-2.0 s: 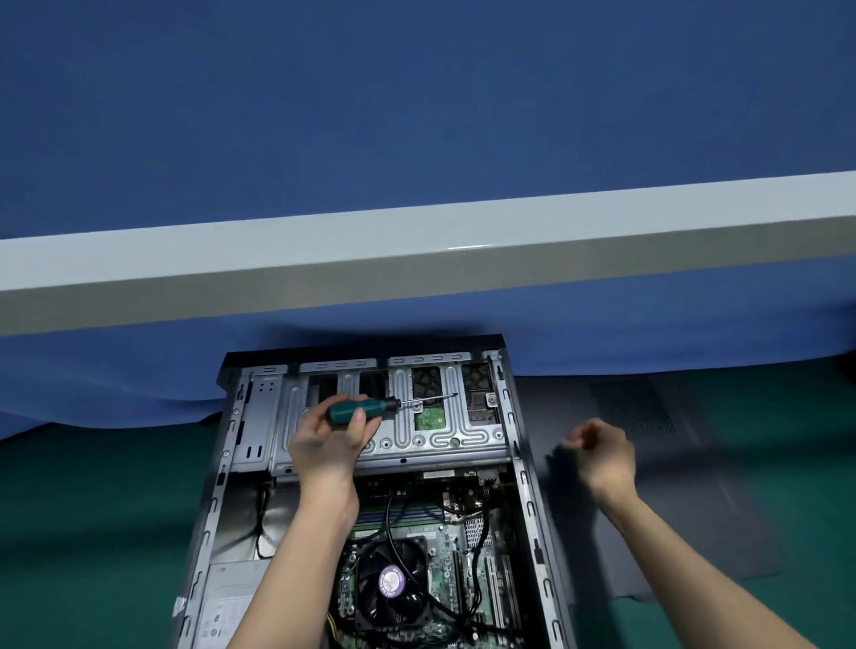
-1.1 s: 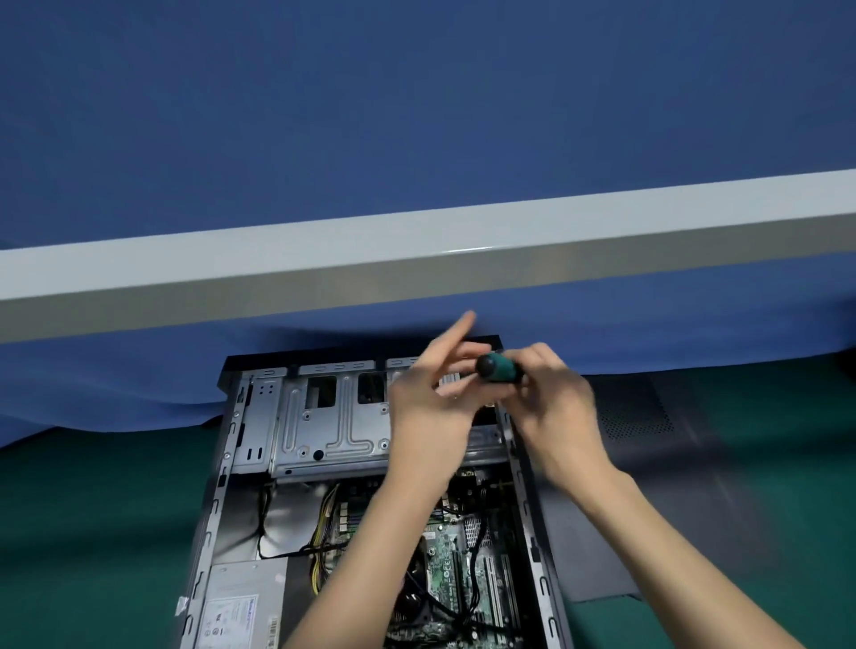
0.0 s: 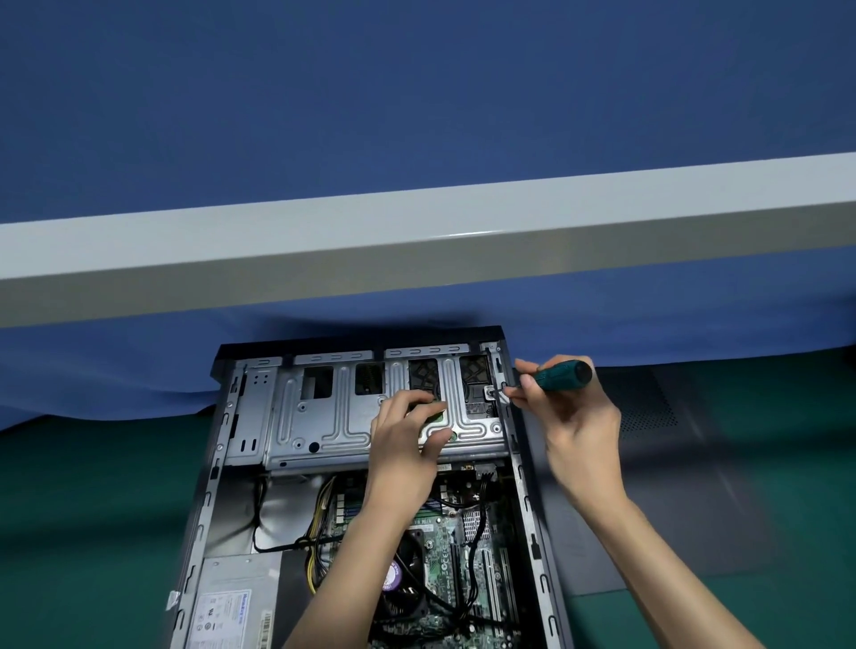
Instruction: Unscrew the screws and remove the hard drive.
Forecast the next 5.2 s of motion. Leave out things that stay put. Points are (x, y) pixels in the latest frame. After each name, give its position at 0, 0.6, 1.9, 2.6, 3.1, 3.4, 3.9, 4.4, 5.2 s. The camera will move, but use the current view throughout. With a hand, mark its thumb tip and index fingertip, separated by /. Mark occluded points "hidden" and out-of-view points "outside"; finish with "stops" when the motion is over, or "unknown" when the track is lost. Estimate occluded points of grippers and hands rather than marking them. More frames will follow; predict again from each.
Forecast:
green-handled screwdriver: (548, 380) (522, 350) (508, 336) (501, 338) (509, 329) (501, 332) (499, 340) (497, 343) (452, 349)
left hand: (445, 424)/(445, 402) (502, 342)/(540, 317) (545, 351)/(536, 310) (510, 355)/(538, 313) (527, 331)/(511, 311) (539, 342)/(517, 319) (508, 350)/(528, 317) (511, 361)/(531, 306) (487, 336)/(445, 331)
right hand: (528, 379)/(539, 377) (502, 365)/(502, 359) (492, 361)/(481, 354) (485, 364)/(484, 359) (492, 371)/(500, 359) (485, 373)/(496, 352) (486, 371)/(484, 351) (479, 366)/(480, 360) (498, 389)/(493, 372)

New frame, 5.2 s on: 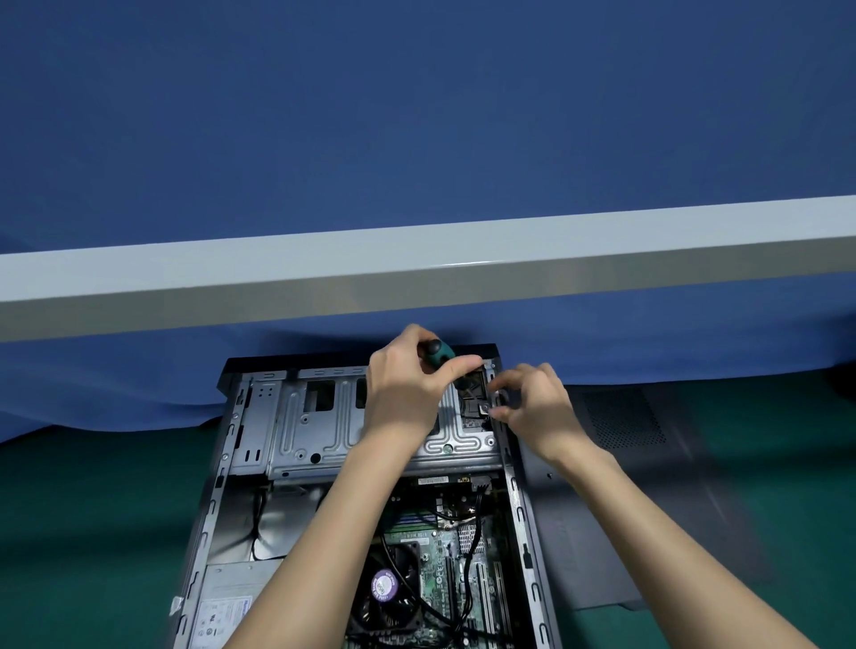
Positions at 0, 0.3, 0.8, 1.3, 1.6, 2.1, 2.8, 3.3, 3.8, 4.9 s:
green-handled screwdriver: (448, 364) (409, 376) (392, 397) (401, 408) (402, 406) (447, 391) (508, 435) (507, 433) (516, 433) (590, 455)
hard drive with green circuit board: (465, 405) (465, 405) (465, 405) (465, 405) (465, 405) (465, 405) (448, 420) (449, 476) (439, 559) (532, 438)
left hand: (481, 352)/(442, 348) (418, 347)/(394, 360) (369, 376)/(360, 385) (369, 397)/(366, 395) (368, 397)/(367, 397) (423, 402)/(413, 396) (429, 482)/(419, 483) (446, 496)/(414, 483) (423, 594)/(396, 556) (515, 467)/(496, 521)
right hand: (492, 403)/(487, 387) (489, 403)/(490, 399) (504, 402)/(482, 405) (552, 429)/(553, 439) (564, 472)/(560, 479) (533, 383)/(533, 428) (494, 430)/(512, 433) (496, 432)/(513, 436) (491, 432)/(512, 454) (531, 414)/(550, 464)

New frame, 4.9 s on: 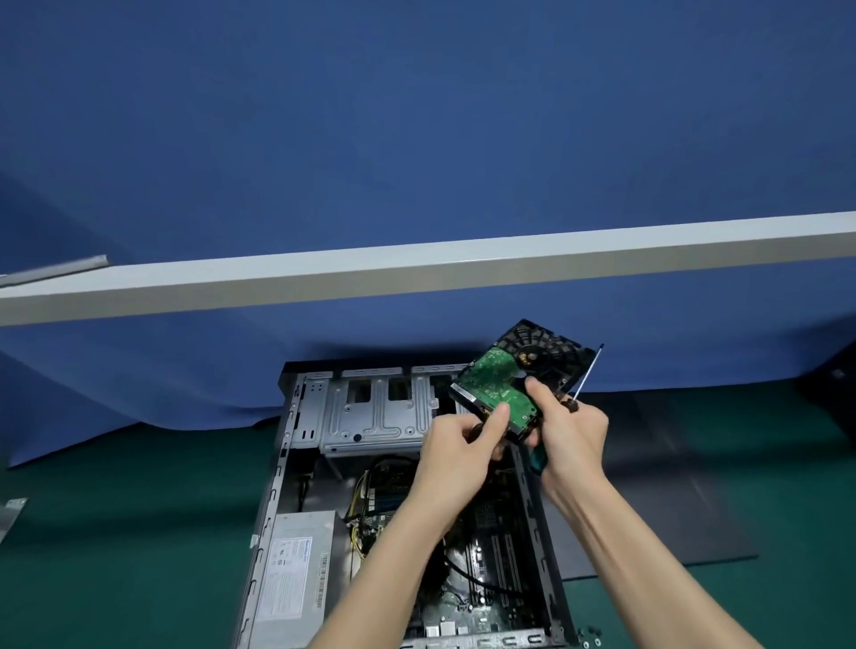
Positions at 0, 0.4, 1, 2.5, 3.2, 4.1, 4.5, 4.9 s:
green-handled screwdriver: (568, 404) (617, 405) (591, 446) (447, 447) (545, 418) (515, 402) stops
hard drive with green circuit board: (523, 376) (587, 371) (583, 409) (555, 410) stops
black SATA cable: hidden hidden (418, 452) (406, 410) (492, 464) (493, 444) stops
left hand: (513, 404)/(503, 453) (461, 401)/(481, 420) (419, 387)/(434, 403) (395, 344)/(422, 358) (380, 494)/(380, 462) (394, 460)/(414, 430) (373, 428)/(398, 409) (403, 436)/(417, 417)
right hand: (526, 380)/(540, 411) (588, 366)/(601, 394) (592, 409)/(594, 425) (403, 454)/(422, 473) (524, 413)/(526, 438) (512, 392)/(515, 413) stops

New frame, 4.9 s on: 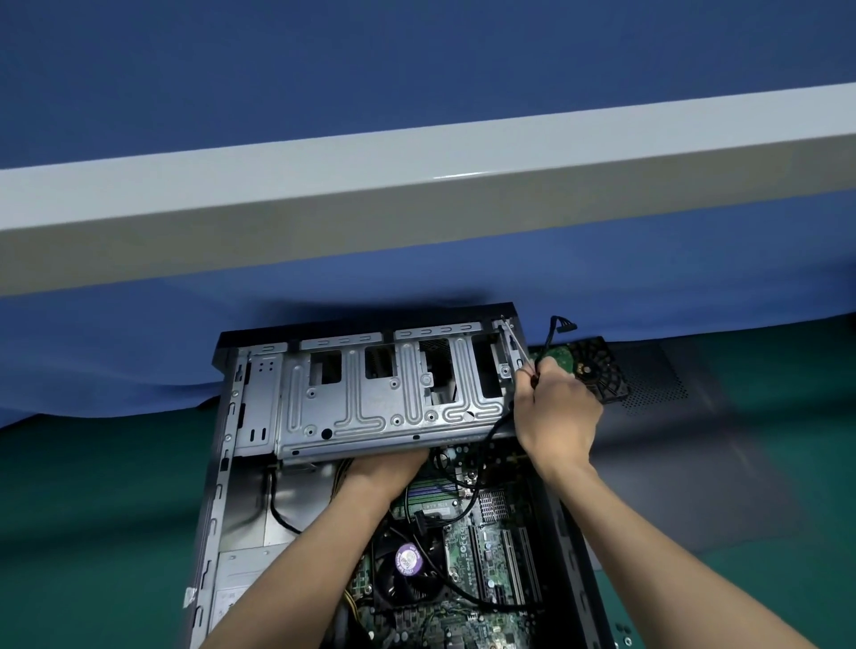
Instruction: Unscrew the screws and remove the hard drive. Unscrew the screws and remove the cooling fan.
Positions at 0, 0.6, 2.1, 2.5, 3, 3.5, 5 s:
green-handled screwdriver: (534, 375) (541, 377) (644, 383) (632, 396) (550, 470) (551, 467) (549, 420)
black SATA cable: (502, 422) (507, 424) (657, 434) (673, 418) stops
black cable with orange connector: (471, 597) (471, 597) (471, 597) (471, 597) (448, 571) (458, 574) hidden
left hand: (389, 419)/(405, 396) (359, 516)/(384, 469) (424, 406)/(426, 374) (472, 462)/(465, 443) (536, 609)/(509, 592) (533, 606)/(525, 592) (473, 520)/(506, 491)
right hand: (529, 368)/(534, 390) (532, 363)/(532, 390) (603, 375)/(648, 396) (600, 382)/(610, 408) (536, 454)/(562, 475) (534, 452)/(562, 478) (535, 402)/(549, 422)

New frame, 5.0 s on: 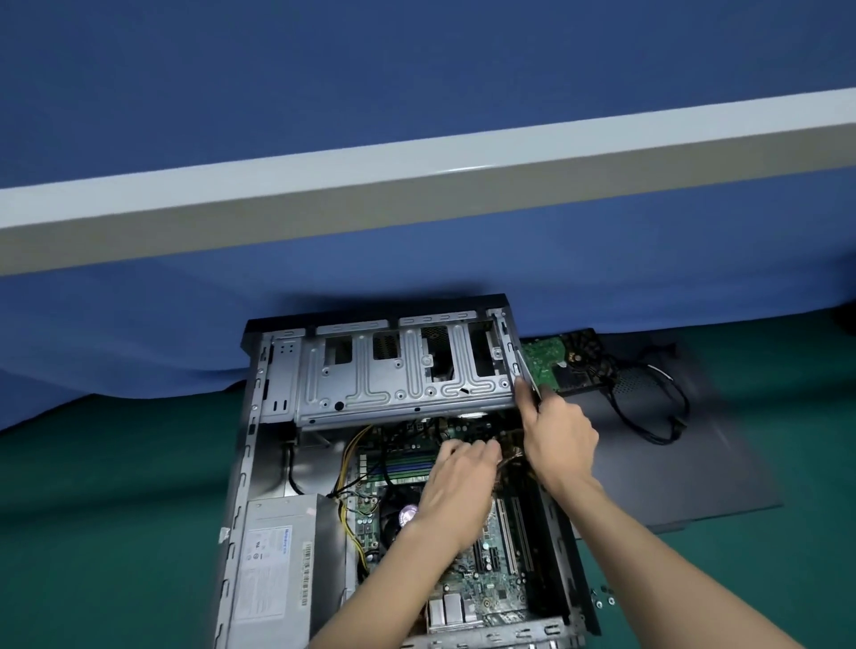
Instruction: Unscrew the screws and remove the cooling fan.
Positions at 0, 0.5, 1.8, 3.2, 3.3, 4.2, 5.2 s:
green-handled screwdriver: (535, 395) (508, 443) (532, 328) (528, 337) (519, 339) (410, 333) (531, 381)
black cable with orange connector: hidden (417, 381) (503, 381) (501, 335) (493, 331) (424, 375) (385, 387)
black cable with yellow connector: hidden (421, 380) (382, 360) hidden hidden hidden (437, 397)
left hand: (465, 480)/(495, 455) (433, 381)/(446, 391) (394, 346)/(401, 375) (447, 378)/(450, 376) (456, 380)/(452, 352) (352, 360)/(352, 350) (487, 436)/(493, 410)
right hand: (520, 377)/(536, 399) (461, 430)/(459, 450) (503, 326)/(507, 330) (502, 327)/(499, 318) (492, 330)/(485, 321) (382, 336)/(380, 336) (520, 366)/(531, 407)

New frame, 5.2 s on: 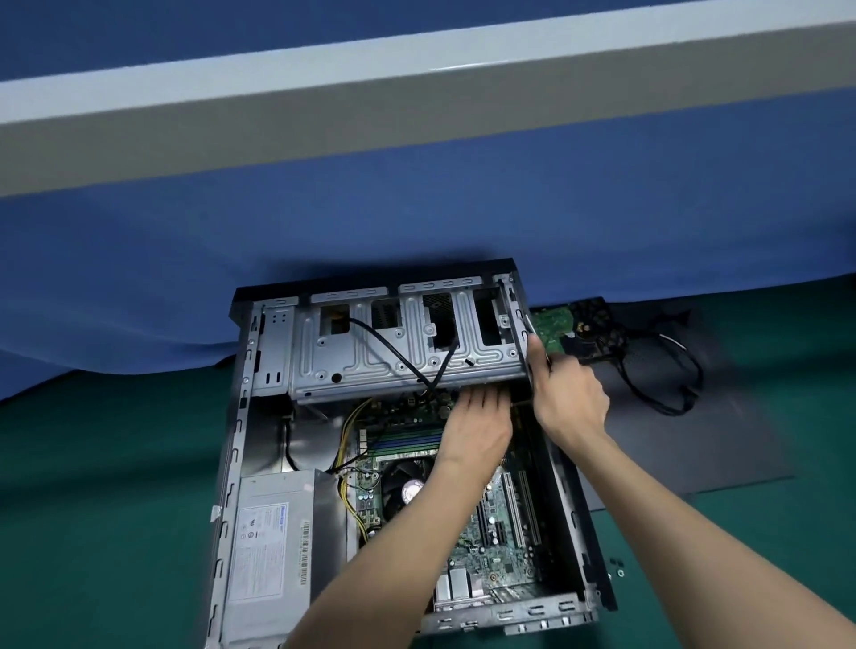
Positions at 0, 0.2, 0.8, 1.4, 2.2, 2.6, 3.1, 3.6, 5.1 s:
green-handled screwdriver: (542, 351) (544, 349) (545, 351) (541, 386) (551, 381) (530, 395) (514, 394) (475, 413) (544, 384)
black power cable with white tag: hidden hidden (478, 390) (517, 384) (452, 395) (399, 395) (292, 360) (226, 384) (171, 373)
left hand: (494, 409)/(500, 382) (486, 409)/(492, 395) (488, 444)/(497, 407) (496, 417)/(493, 409) (388, 422)/(389, 416) (348, 388)/(331, 426) (194, 320)/(189, 331) (72, 264)/(83, 325) (220, 449)/(210, 403)
right hand: (531, 333)/(541, 378) (532, 333)/(541, 379) (534, 331)/(542, 381) (515, 386)/(513, 412) (517, 364)/(515, 390) (498, 378)/(494, 402) (484, 383)/(472, 405) (434, 387)/(435, 411) (530, 382)/(558, 396)

